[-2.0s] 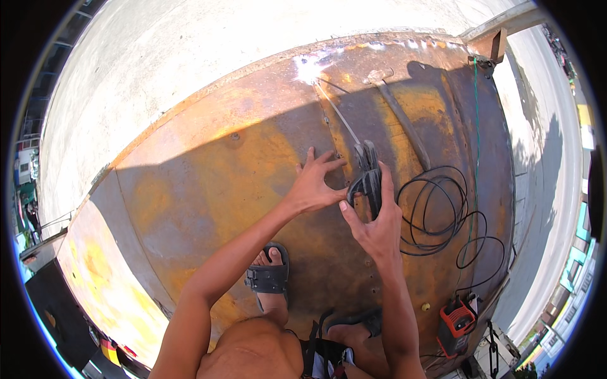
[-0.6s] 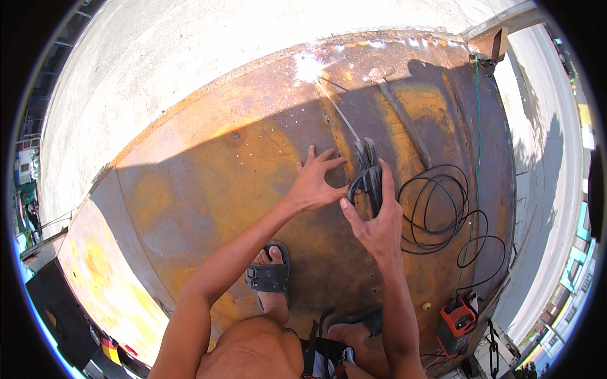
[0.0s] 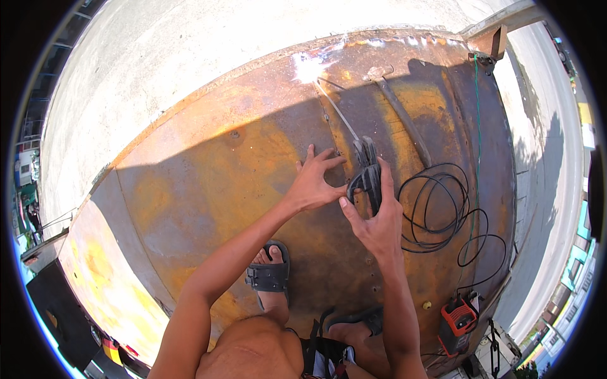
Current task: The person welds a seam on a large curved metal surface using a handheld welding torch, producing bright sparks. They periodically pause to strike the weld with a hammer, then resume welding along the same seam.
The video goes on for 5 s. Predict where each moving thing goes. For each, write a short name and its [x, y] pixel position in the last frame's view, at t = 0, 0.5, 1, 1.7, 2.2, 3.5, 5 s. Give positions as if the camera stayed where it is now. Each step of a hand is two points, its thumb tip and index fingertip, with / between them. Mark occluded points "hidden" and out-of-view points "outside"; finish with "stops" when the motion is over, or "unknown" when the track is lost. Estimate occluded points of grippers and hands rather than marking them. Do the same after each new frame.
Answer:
black welding electrode holder with rod: [370, 172] [370, 172] [370, 172] [380, 177] [378, 190] [373, 179] [372, 180]
left hand: [352, 193]/[341, 159] [352, 193]/[341, 160] [353, 196]/[340, 159] [357, 192]/[343, 160] [358, 211]/[351, 176] [360, 205]/[346, 172] [360, 205]/[344, 172]
right hand: [344, 200]/[381, 157] [344, 199]/[382, 156] [344, 201]/[381, 158] [350, 201]/[389, 161] [350, 214]/[389, 174] [346, 204]/[384, 163] [346, 206]/[383, 164]

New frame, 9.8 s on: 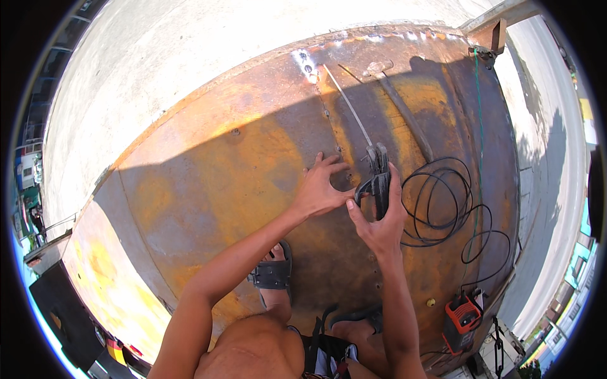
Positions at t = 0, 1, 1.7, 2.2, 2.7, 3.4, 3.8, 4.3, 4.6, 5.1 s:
black welding electrode holder with rod: [380, 178] [429, 149] [445, 168] [289, 260] [229, 289] [223, 304] [231, 306] [237, 305] [238, 302] [249, 294]
wooden-handled hammer: [401, 107] [401, 107] [401, 107] [396, 102] [361, 57] [337, 70] [364, 50] [357, 53] [345, 71] [360, 86]
left hand: [360, 196]/[345, 166] [374, 192]/[356, 169] [378, 208]/[367, 161] [304, 258]/[292, 247] [215, 279]/[218, 271] [211, 297]/[215, 285] [221, 298]/[224, 286] [232, 301]/[231, 289] [229, 298]/[230, 281] [237, 288]/[236, 271]
right hand: [349, 201]/[389, 162] [428, 164]/[433, 145] [432, 190]/[442, 157] [402, 128]/[412, 117] [374, 90]/[377, 89] [348, 86]/[361, 91] [370, 65]/[379, 64] [361, 78]/[372, 79] [352, 88]/[359, 100] [358, 104]/[369, 118]

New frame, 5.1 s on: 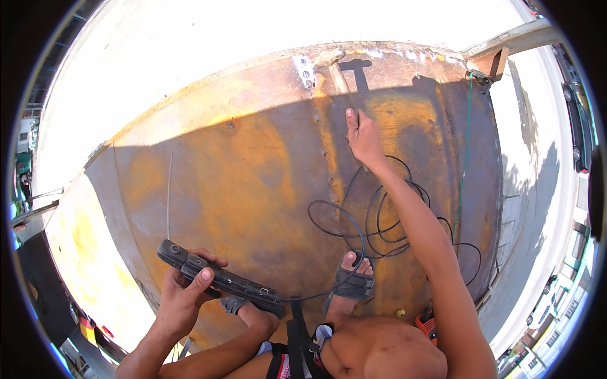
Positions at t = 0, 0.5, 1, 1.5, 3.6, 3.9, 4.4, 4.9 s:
black welding electrode holder with rod: [217, 277] [212, 280] [217, 279] [216, 278] [204, 278] [223, 259] [347, 186] [382, 196]
wooden-handled hammer: [344, 98] [315, 110] [342, 97] [346, 97] [315, 130] [392, 129] stops
left hand: [207, 268]/[209, 255] [201, 271]/[202, 258] [208, 273]/[209, 259] [206, 270]/[208, 257] [195, 267]/[199, 251] [215, 255]/[214, 232] [369, 201]/[355, 188] [364, 228]/[363, 191]
right hand: [341, 113]/[350, 128] [323, 112]/[329, 136] [336, 109]/[341, 120] [341, 107]/[339, 129] [327, 147]/[341, 152] [390, 143]/[403, 142] [369, 196]/[365, 173] [374, 216]/[385, 193]

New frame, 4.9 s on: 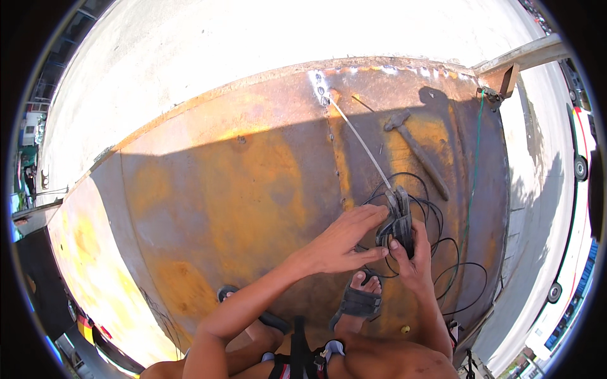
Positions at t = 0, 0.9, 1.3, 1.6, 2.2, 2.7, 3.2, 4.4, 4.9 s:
black welding electrode holder with rod: [400, 220] [378, 192] [381, 198] [382, 198] [367, 193] [371, 229] [364, 232] [362, 229] [382, 227]
left hand: [382, 251]/[383, 214] [363, 213]/[347, 184] [361, 217]/[351, 187] [363, 215]/[353, 185] [355, 212]/[341, 186] [316, 159]/[337, 164] [321, 180]/[325, 174] [312, 180]/[319, 181] [349, 215]/[342, 184]
right hand: [392, 240]/[403, 216] [351, 218]/[376, 193] [375, 214]/[383, 195] [357, 220]/[380, 195] [340, 220]/[367, 200] [346, 248]/[373, 222] [345, 254]/[367, 222] [349, 248]/[370, 218] [364, 249]/[378, 223]

